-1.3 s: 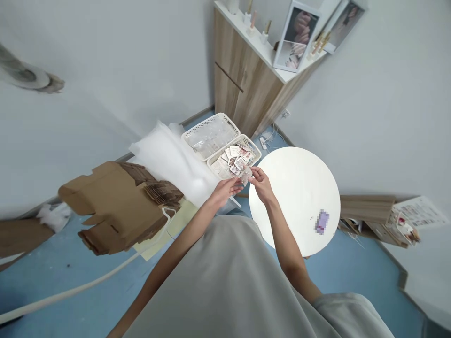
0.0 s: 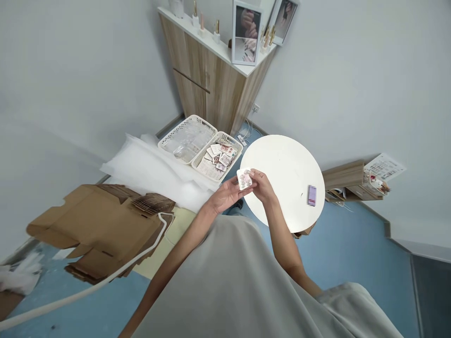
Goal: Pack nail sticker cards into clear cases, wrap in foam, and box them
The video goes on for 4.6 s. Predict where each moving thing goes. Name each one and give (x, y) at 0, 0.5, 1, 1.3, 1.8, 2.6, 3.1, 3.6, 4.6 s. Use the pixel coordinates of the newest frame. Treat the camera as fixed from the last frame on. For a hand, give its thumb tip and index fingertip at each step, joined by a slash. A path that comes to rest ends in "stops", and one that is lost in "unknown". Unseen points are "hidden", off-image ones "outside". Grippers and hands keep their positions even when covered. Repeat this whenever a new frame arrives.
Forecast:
nail sticker card: (245, 178) (239, 168) (246, 170) (246, 176) (243, 173) (250, 169) (256, 177) (250, 185) hidden
left hand: (243, 186)/(249, 176) (245, 178)/(234, 158) (249, 181)/(242, 154) (252, 182)/(247, 160) (249, 178)/(246, 163) (249, 168)/(246, 165) (252, 174)/(252, 172) (244, 185)/(245, 181) (187, 170)/(183, 167)
right hand: (248, 172)/(247, 177) (247, 168)/(249, 173) (255, 172)/(254, 178) (248, 178)/(246, 182) (253, 173)/(253, 177) (258, 171)/(257, 174) (261, 179)/(259, 181) (257, 190)/(257, 190) (190, 153)/(191, 150)

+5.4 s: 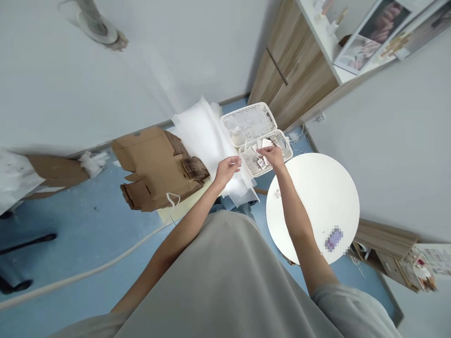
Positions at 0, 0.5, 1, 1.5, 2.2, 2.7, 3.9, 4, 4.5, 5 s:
clear plastic case: (252, 150) (299, 196) (305, 214) (305, 209) (305, 206) (305, 198) (305, 199) (301, 197) (278, 184) (275, 183)
left hand: (243, 161)/(241, 158) (298, 193)/(295, 193) (312, 211)/(306, 205) (306, 214)/(308, 201) (303, 215)/(306, 198) (307, 206)/(315, 192) (304, 200)/(301, 194) (300, 199)/(299, 192) (279, 185)/(279, 177) (277, 181)/(275, 173)
right hand: (256, 148)/(261, 155) (303, 202)/(297, 205) (304, 224)/(312, 209) (297, 217)/(307, 205) (299, 213)/(307, 202) (307, 205)/(305, 202) (318, 200)/(298, 204) (316, 199)/(297, 204) (274, 197)/(282, 193) (280, 194)/(288, 191)

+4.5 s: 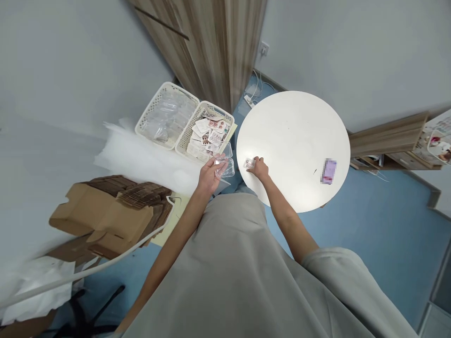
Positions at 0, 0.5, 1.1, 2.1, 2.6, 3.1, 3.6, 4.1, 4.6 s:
nail sticker card: (249, 164) (250, 160) (227, 171) (224, 169) (226, 166) (228, 166) (235, 164) (250, 161) (248, 163)
clear plastic case: (225, 163) (222, 163) (228, 165) (226, 162) (226, 160) (229, 165) (235, 163) (250, 161) (248, 163)
left hand: (224, 164)/(222, 155) (220, 162)/(218, 153) (220, 160)/(224, 153) (220, 162)/(222, 150) (214, 150)/(223, 148) (220, 155)/(226, 149) (230, 159)/(232, 151) (247, 164)/(243, 160) (243, 167)/(242, 164)
right hand: (248, 170)/(255, 161) (248, 165)/(255, 157) (229, 180)/(230, 163) (229, 136)/(234, 144) (227, 139)/(229, 140) (226, 174)/(232, 155) (236, 169)/(241, 174) (252, 165)/(253, 173) (249, 168)/(248, 171)

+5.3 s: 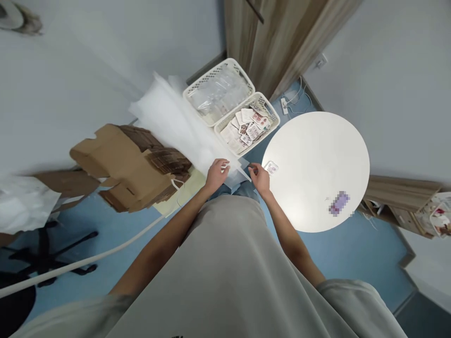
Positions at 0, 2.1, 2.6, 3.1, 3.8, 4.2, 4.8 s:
nail sticker card: (271, 168) (271, 168) (271, 168) (271, 168) (271, 168) (271, 169) (279, 176)
clear plastic case: (271, 168) (271, 168) (271, 168) (271, 168) (271, 168) (271, 169) (279, 176)
white foam sheet: (189, 130) (289, 213) (317, 196) (301, 185) (293, 181) stops
left hand: (229, 167)/(230, 162) (290, 234)/(293, 238) (328, 223)/(330, 225) (279, 185)/(283, 186) (273, 184)/(277, 182) (264, 171)/(272, 166) (271, 180)/(278, 171)

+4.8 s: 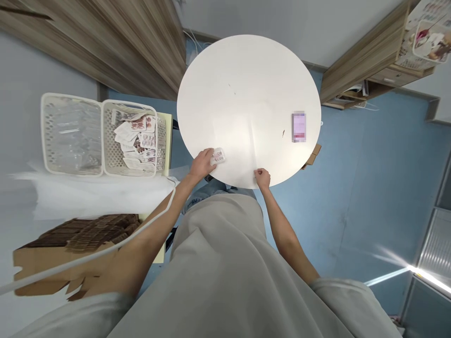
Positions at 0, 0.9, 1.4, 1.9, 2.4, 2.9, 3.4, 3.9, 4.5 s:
nail sticker card: (218, 156) (226, 161) hidden hidden hidden hidden hidden hidden hidden
clear plastic case: (218, 156) (226, 161) hidden hidden hidden hidden hidden hidden hidden
white foam sheet: (235, 148) (229, 143) (222, 143) (223, 142) (222, 141) (222, 141) (224, 145) (222, 142) (221, 135)
left hand: (215, 165)/(215, 150) (222, 161)/(220, 152) (221, 161)/(221, 164) (219, 162)/(219, 162) (219, 162)/(219, 162) (219, 162)/(226, 162) (232, 177)/(229, 162) (225, 169)/(227, 157) (217, 150)/(217, 150)
right hand: (256, 171)/(255, 172) (233, 166)/(233, 168) (218, 170)/(219, 172) (236, 162)/(237, 161) (232, 162)/(234, 163) (232, 162)/(236, 161) (231, 160)/(236, 163) (237, 161)/(229, 156) (229, 146)/(231, 147)

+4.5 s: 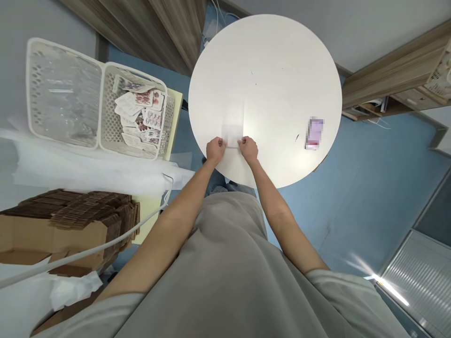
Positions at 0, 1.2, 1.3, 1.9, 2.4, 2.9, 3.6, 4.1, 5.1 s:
white foam sheet: (233, 127) (235, 139) (235, 139) (233, 135) (234, 152) (232, 149) (235, 150) (213, 136) (211, 136)
left hand: (225, 143)/(225, 142) (229, 161)/(231, 148) (229, 159)/(230, 149) (227, 142)/(223, 136) (229, 168)/(235, 154) (233, 153)/(230, 150) (229, 153)/(226, 149) (210, 142)/(209, 137) (175, 179)/(169, 172)
right hand: (239, 140)/(240, 141) (235, 162)/(233, 154) (235, 160)/(234, 153) (239, 138)/(240, 132) (237, 166)/(234, 155) (238, 152)/(236, 145) (238, 154)/(241, 153) (217, 142)/(221, 141) (209, 158)/(215, 159)

